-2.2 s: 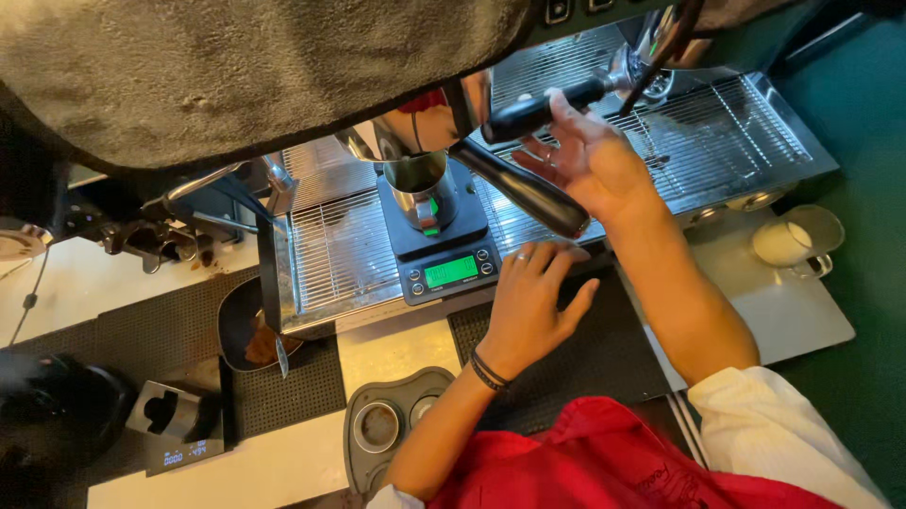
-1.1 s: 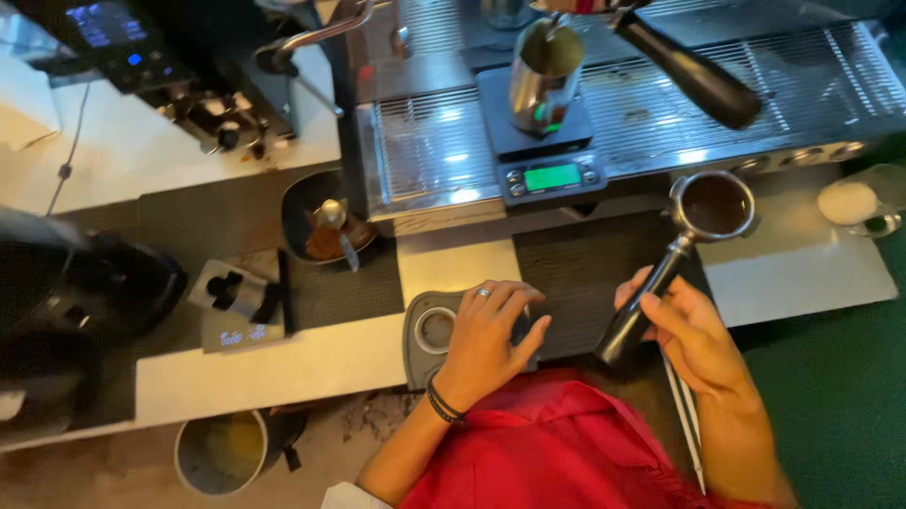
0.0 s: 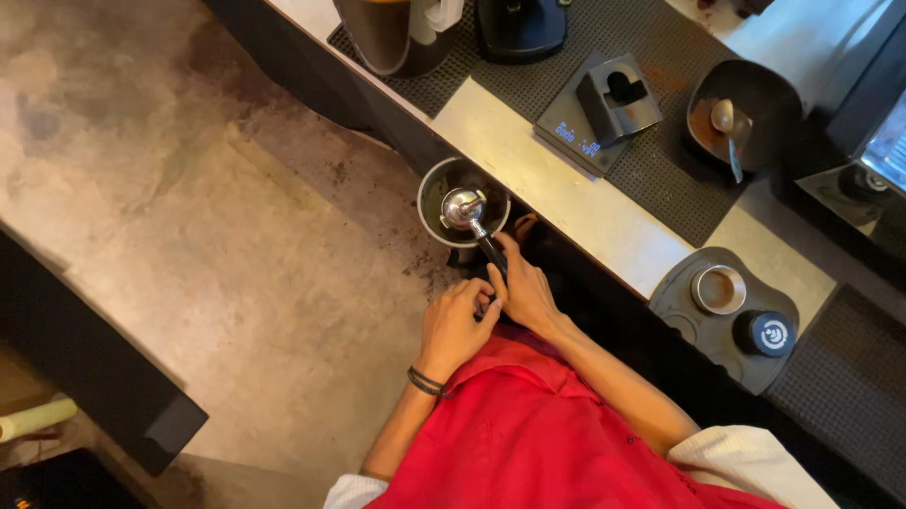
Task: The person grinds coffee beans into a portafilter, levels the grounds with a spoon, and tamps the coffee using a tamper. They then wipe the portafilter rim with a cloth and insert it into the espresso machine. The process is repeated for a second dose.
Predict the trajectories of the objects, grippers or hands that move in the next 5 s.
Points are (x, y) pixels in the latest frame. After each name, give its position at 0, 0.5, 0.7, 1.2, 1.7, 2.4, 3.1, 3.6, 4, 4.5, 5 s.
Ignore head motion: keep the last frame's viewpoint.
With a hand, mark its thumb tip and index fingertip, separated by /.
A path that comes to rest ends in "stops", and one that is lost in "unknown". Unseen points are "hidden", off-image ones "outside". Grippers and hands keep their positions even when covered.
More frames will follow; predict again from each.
black-handled steel portafilter: (483, 238) (505, 242) (542, 274) (571, 317) (575, 314) (558, 313) (559, 307) (564, 311) (565, 307) (565, 313) (568, 316)
brown cloth: (524, 226) (524, 226) (524, 226) (526, 235) (534, 244) (524, 264) (518, 259) (530, 256) (516, 251) (532, 255) (547, 258)
left hand: (499, 306)/(491, 298) (486, 289)/(483, 284) (489, 271)/(481, 253) (515, 262)/(507, 264) (547, 289)/(538, 285) (531, 312)/(529, 310) (494, 262)/(497, 267) (517, 304)/(537, 275) (529, 295)/(515, 292) (525, 251)/(525, 257) (539, 314)/(547, 276)
right hand: (492, 268)/(497, 233) (516, 275)/(517, 244) (557, 306)/(547, 276) (588, 338)/(574, 320) (586, 328)/(578, 313) (567, 328)/(564, 308) (572, 329)/(562, 312) (568, 327)/(561, 306) (566, 329)/(563, 303) (571, 336)/(568, 310) (572, 333)/(567, 307)

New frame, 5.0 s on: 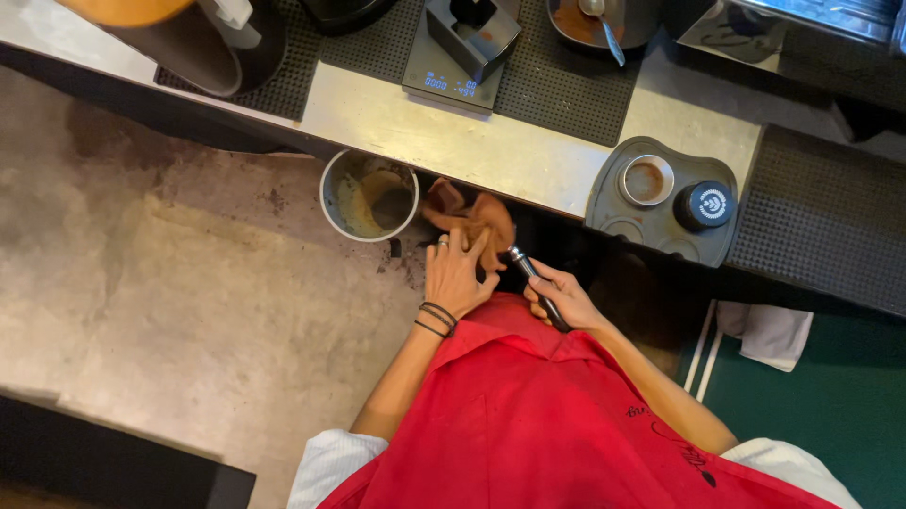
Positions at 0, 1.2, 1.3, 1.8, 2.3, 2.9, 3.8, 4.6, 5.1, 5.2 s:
black-handled steel portafilter: (524, 264) (515, 268) (529, 269) (671, 233) (741, 204) (630, 162) (504, 42) stops
brown cloth: (474, 221) (443, 221) (453, 222) (445, 199) (445, 199) hidden hidden hidden hidden hidden
metal dosing ring: (647, 180) (647, 180) (647, 180) (678, 165) (720, 146) (632, 100) outside stops
left hand: (492, 276)/(486, 236) (449, 230)/(453, 261) (457, 236)/(445, 238) (615, 205)/(624, 169) (732, 180)/(736, 114) (642, 140)/(609, 89) (502, 131)/(487, 88) (495, 119)/(493, 110) (460, 100)/(464, 111) (458, 88)/(462, 99)
right hand: (532, 280)/(520, 257) (533, 283)/(510, 264) (548, 285)/(518, 267) (671, 268)/(648, 244) (760, 232)/(756, 217) (652, 177)/(663, 169) (538, 61)/(548, 62) (544, 41)/(547, 45) (520, 49)/(508, 70) (523, 42)/(509, 80)

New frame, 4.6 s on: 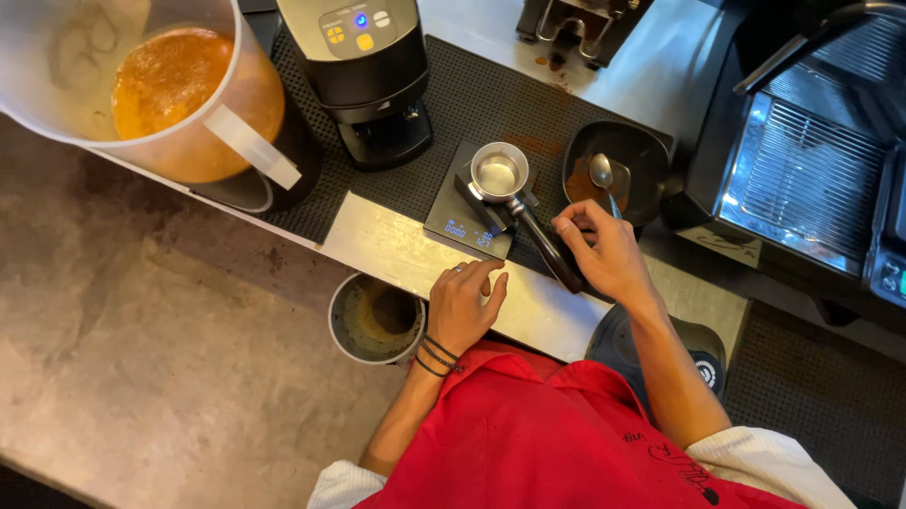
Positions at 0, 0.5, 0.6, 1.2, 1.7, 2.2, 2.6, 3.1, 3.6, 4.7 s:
black-handled steel portafilter: (521, 213) (521, 213) (523, 214) (563, 119) (563, 58) stops
metal dosing ring: (498, 170) (500, 170) (500, 171) (560, 58) (585, 8) stops
left hand: (505, 277)/(504, 268) (475, 258)/(477, 267) (475, 250)/(478, 258) (495, 226)/(495, 235) (501, 233)/(501, 246) (496, 254)/(499, 265) (556, 269)/(554, 280) (707, 327)/(703, 332) (785, 373)/(788, 360) (787, 390)/(796, 370)
right hand: (557, 222)/(559, 222) (535, 223)/(522, 233) (538, 216)/(521, 241) (565, 140)/(555, 150) (542, 70)/(539, 80) (560, 59)/(547, 75) (589, 161)/(590, 133) (732, 342)/(729, 328) (803, 388)/(799, 376) (793, 388)/(799, 372)

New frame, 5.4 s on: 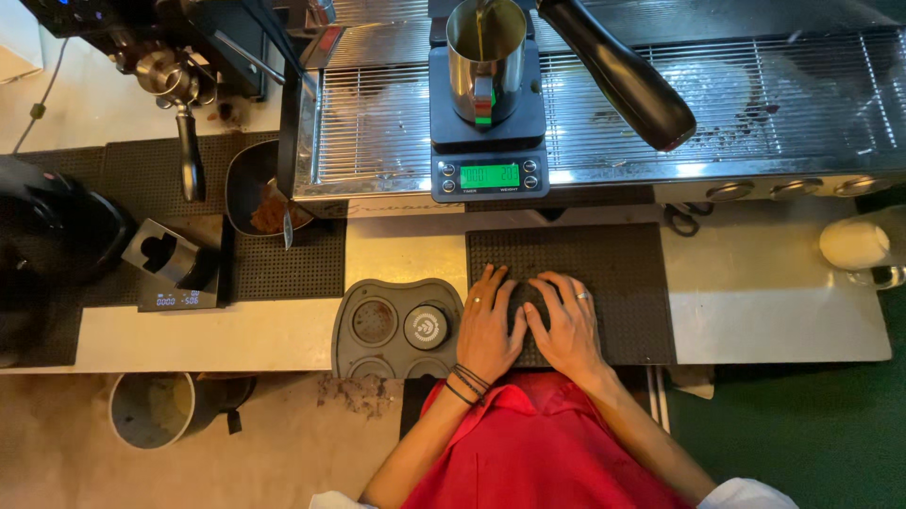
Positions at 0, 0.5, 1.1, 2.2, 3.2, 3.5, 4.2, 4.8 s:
left hand: (521, 308)/(515, 282) (522, 310)/(514, 282) (522, 310)/(516, 283) (521, 312)/(515, 288) (496, 272)/(496, 256) (505, 215)/(507, 203) (619, 92)/(625, 51) (673, 68)/(681, 9)
right hand: (528, 303)/(532, 282) (529, 303)/(532, 283) (527, 306)/(530, 284) (528, 305)/(529, 285) (594, 259)/(591, 243) (680, 201)/(684, 174) outside outside

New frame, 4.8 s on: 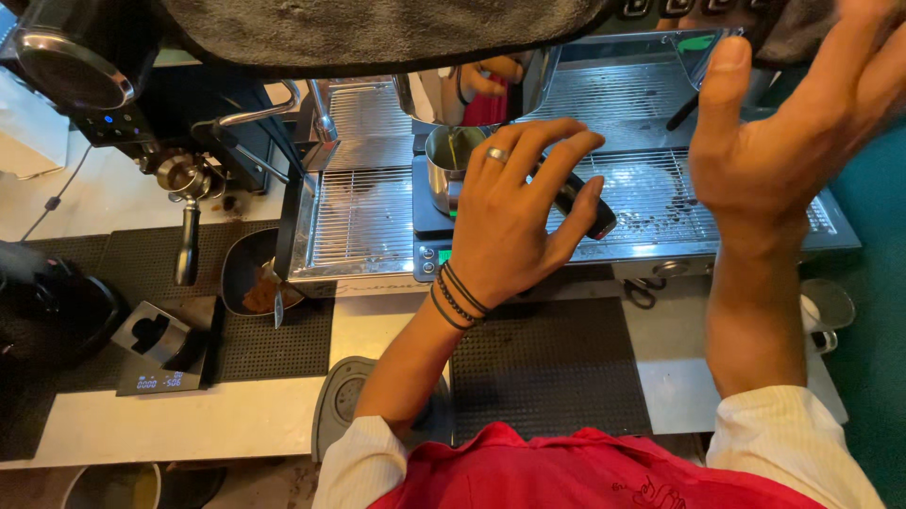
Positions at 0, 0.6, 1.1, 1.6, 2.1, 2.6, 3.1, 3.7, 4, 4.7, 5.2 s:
black-handled steel portafilter: (573, 195) (573, 195) (573, 195) (573, 195) (573, 195) (573, 195) (526, 171) (409, 159) (382, 136) (387, 139) (386, 142)
black scale with green display: (432, 226) (432, 226) (432, 226) (471, 222) (546, 218) (558, 223) stops
small steel pitcher: (450, 163) (450, 163) (450, 163) (450, 163) (557, 154) (569, 162) stops
left hand: (598, 177)/(596, 139) (578, 189)/(576, 155) (447, 277)/(421, 241) (463, 282)/(436, 245) (540, 279)/(515, 238) (540, 282)/(511, 246) (481, 305)/(456, 280) (441, 274)/(418, 254) (398, 300)/(376, 284) (365, 362)/(355, 339) (356, 359)/(346, 339)
right hand: (730, 48)/outside (710, 70)/(782, 26) (503, 287)/(508, 256) (500, 282)/(513, 251) (577, 274)/(590, 245) (616, 256)/(633, 218) (527, 156)/(507, 158) (427, 160)/(420, 159) (400, 130)/(410, 129) (406, 127)/(407, 116) (406, 130)/(412, 118)

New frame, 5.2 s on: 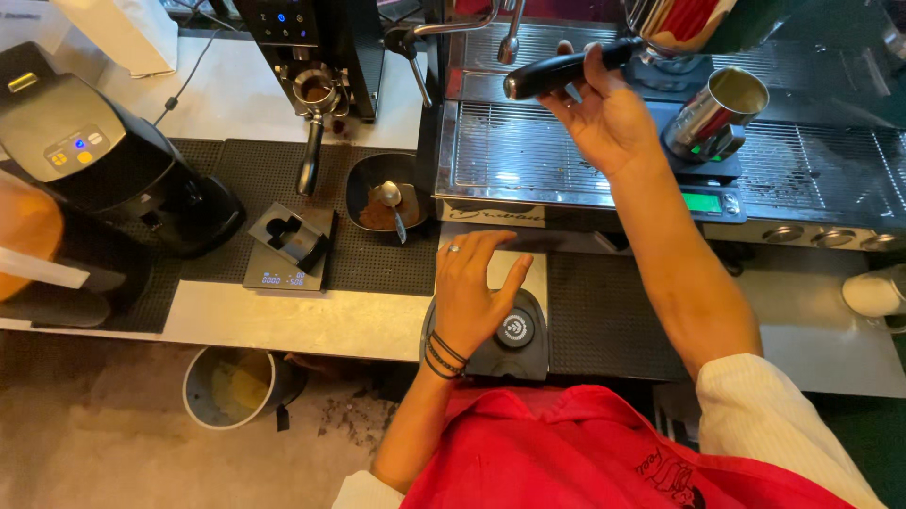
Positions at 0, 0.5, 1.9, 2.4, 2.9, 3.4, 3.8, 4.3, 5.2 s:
black-handled steel portafilter: (613, 54) (619, 61) (493, 230) (315, 387) (257, 392) (307, 378) (415, 392) (438, 390) (412, 386)
brown cloth: hidden hidden hidden hidden (280, 372) (325, 360) (347, 354) (373, 373) (365, 382)
left hand: (527, 257)/(513, 240) (527, 243)/(513, 227) (394, 312)/(379, 298) (270, 421)/(260, 418) (237, 449)/(229, 447) (307, 429)/(306, 431) (355, 374)/(349, 376) (389, 392)/(383, 394) (400, 399)/(393, 389)
right hand: (596, 54)/(586, 47) (599, 58)/(586, 58) (469, 254)/(463, 246) (313, 416)/(304, 418) (275, 415)/(255, 382) (331, 401)/(314, 370) (425, 405)/(417, 394) (440, 392)/(441, 391) (413, 396)/(409, 383)

